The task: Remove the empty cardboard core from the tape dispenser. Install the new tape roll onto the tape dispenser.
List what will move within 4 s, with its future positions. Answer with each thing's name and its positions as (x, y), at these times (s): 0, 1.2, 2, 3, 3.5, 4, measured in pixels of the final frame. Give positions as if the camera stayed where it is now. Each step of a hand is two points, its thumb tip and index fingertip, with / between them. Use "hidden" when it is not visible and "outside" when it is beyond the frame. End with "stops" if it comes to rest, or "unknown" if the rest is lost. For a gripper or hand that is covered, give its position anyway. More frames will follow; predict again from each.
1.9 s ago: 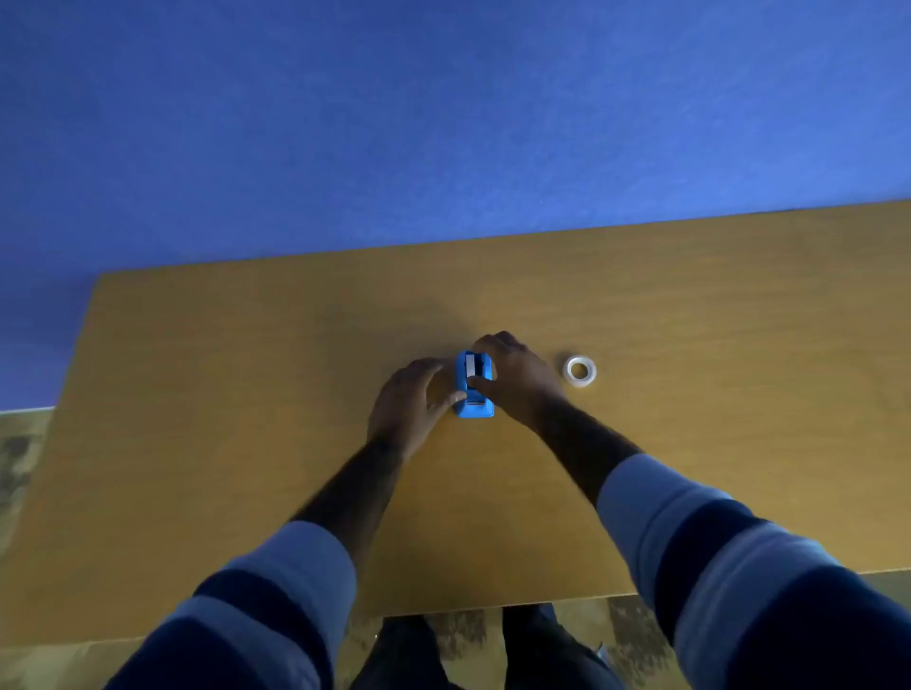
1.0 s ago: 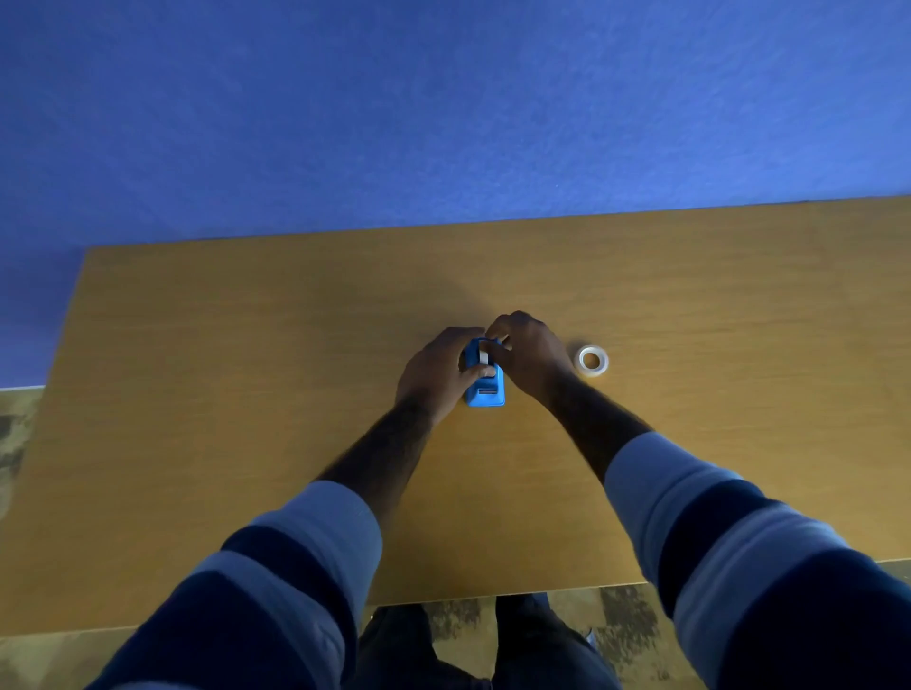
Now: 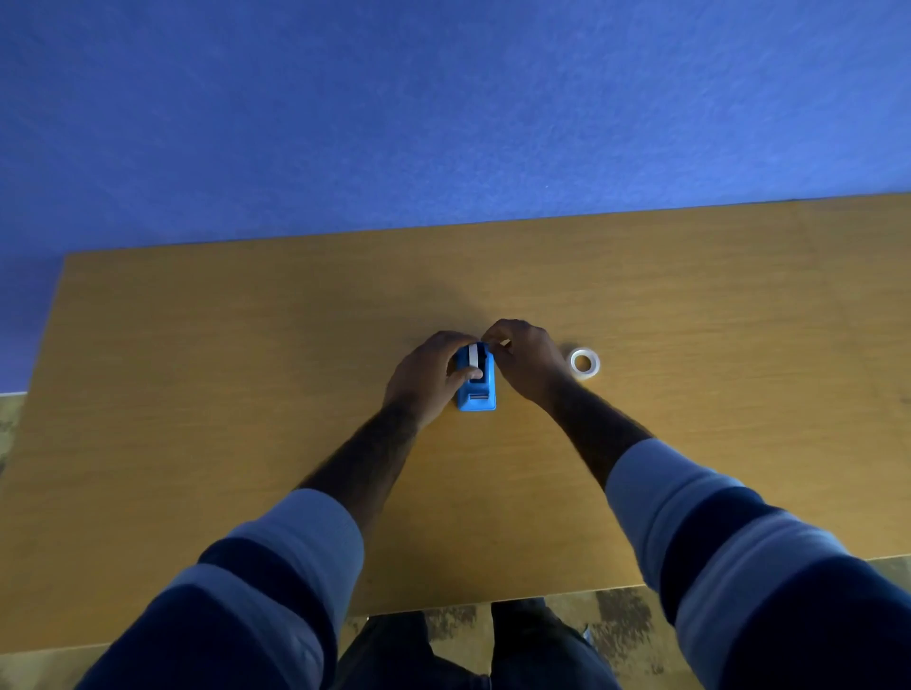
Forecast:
empty white tape core: (474, 356) (479, 340) (468, 288) stops
small black spindle: hidden (486, 341) (494, 327) (481, 330) (483, 334) (477, 319)
left hand: (474, 371)/(472, 340) (481, 357)/(482, 320) (468, 304)/(470, 266) (481, 311)/(478, 330) (477, 335)/(480, 328) (474, 325)/(475, 313)
right hand: (494, 344)/(486, 342) (487, 343)/(487, 341) (499, 335)/(498, 323) (486, 338)/(478, 327) (483, 343)/(480, 324) (563, 374)/(580, 349)

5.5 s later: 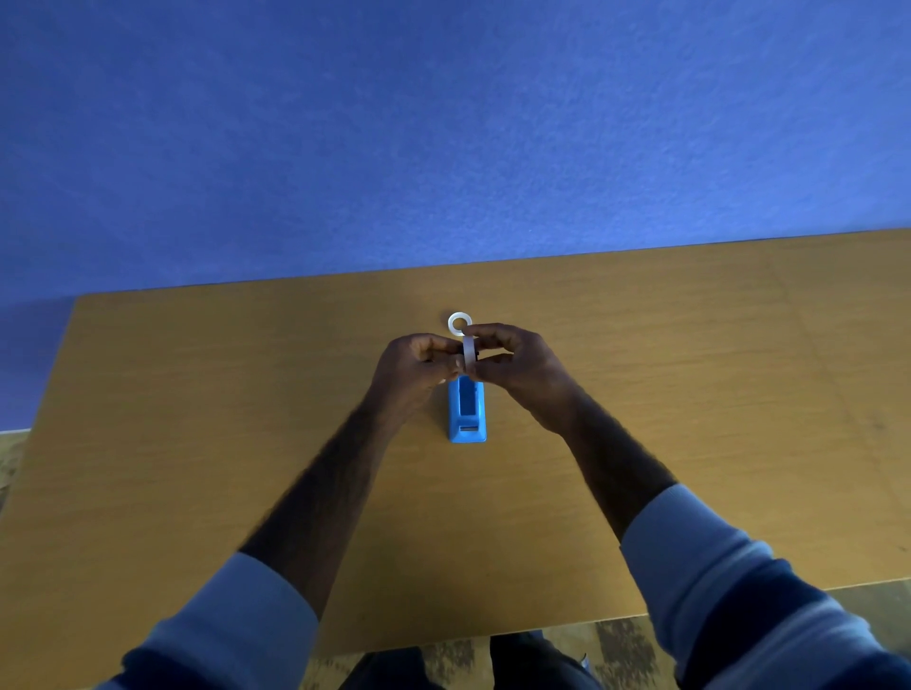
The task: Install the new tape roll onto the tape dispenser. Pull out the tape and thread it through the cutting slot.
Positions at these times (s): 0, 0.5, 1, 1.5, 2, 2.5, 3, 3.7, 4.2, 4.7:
roll of clear tape: (470, 354) (471, 364) (470, 386) (470, 388) stops
small black spindle: (461, 356) (463, 364) (463, 385) (462, 387) (461, 389) (462, 393) hidden hidden hidden hidden
left hand: (463, 361)/(461, 350) (467, 367)/(463, 359) (472, 393)/(462, 381) (464, 396)/(459, 380) (455, 403)/(456, 380) (460, 413)/(454, 378) (471, 410)/(466, 377) (470, 409)/(467, 381) (471, 413)/(463, 371) (470, 408)/(469, 380)
right hand: (467, 369)/(466, 335) (469, 378)/(466, 349) (472, 404)/(464, 369) (474, 408)/(466, 379) (472, 410)/(461, 383) (473, 409)/(468, 371) (471, 384)/(473, 379) (470, 391)/(474, 383) (473, 384)/(475, 381) (474, 384)/(478, 382)

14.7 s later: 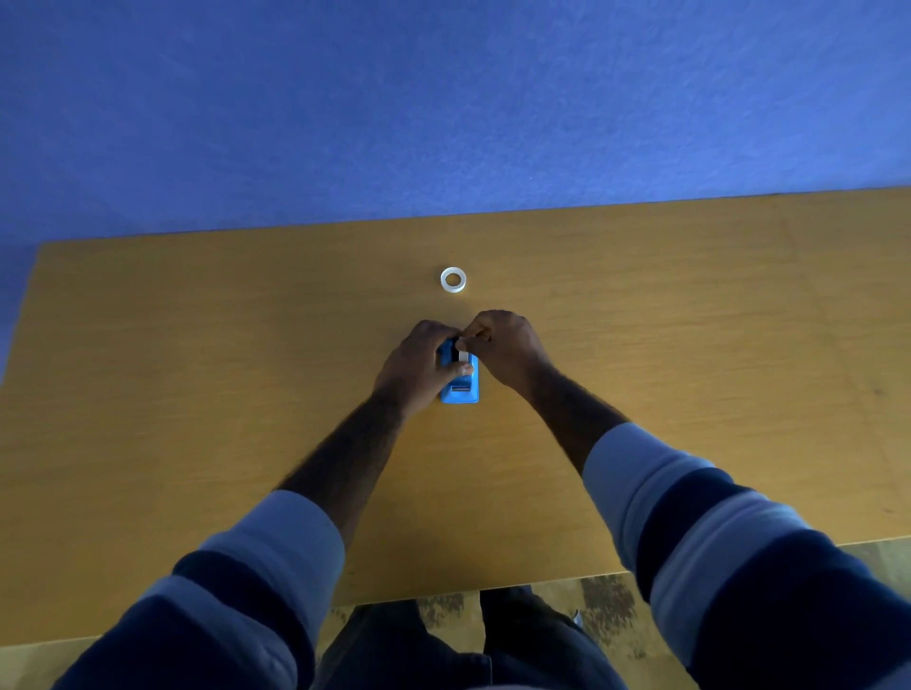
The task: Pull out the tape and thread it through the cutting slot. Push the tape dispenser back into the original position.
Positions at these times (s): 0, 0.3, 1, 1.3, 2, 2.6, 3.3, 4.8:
left hand: (467, 370)/(459, 340) (466, 372)/(461, 339) (464, 372)/(461, 341) (464, 373)/(461, 339) (465, 374)/(460, 341) (464, 375)/(459, 340) (469, 388)/(462, 337) (454, 402)/(465, 330)
right hand: (463, 342)/(467, 342) (466, 334)/(469, 339) (465, 334)/(472, 339) (468, 343)/(469, 343) (465, 340)/(471, 342) (472, 330)/(472, 339) (467, 338)/(470, 340) (456, 348)/(453, 373)

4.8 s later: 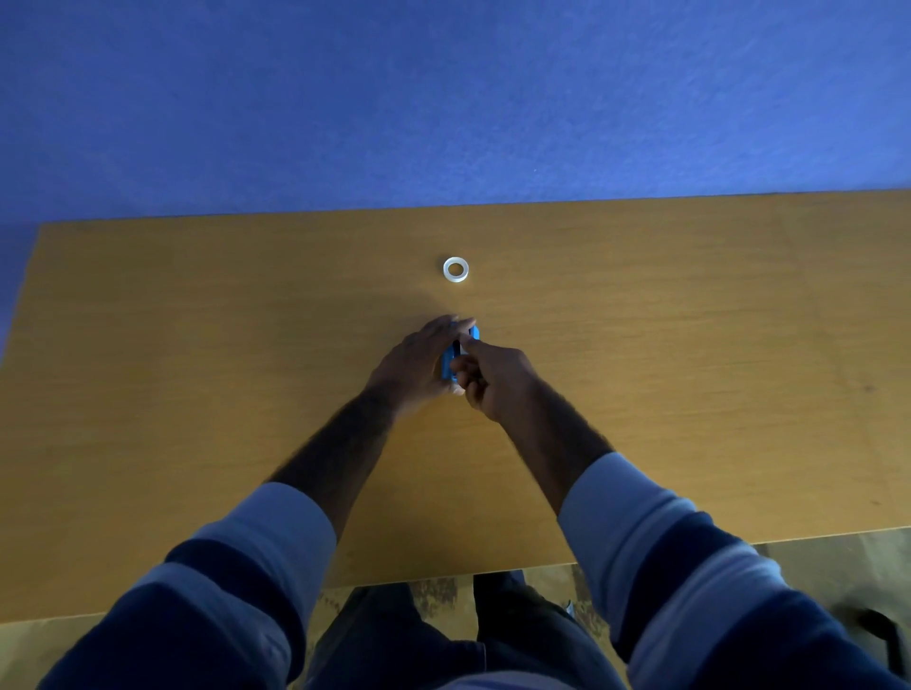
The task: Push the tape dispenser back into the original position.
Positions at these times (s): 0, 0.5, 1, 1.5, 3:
left hand: (454, 390)/(466, 319) (455, 392)/(459, 309) (455, 387)/(450, 314) stops
right hand: (458, 335)/(455, 360) (458, 354)/(453, 360) (458, 372)/(451, 374) (463, 386)/(455, 387) (464, 382)/(463, 390)

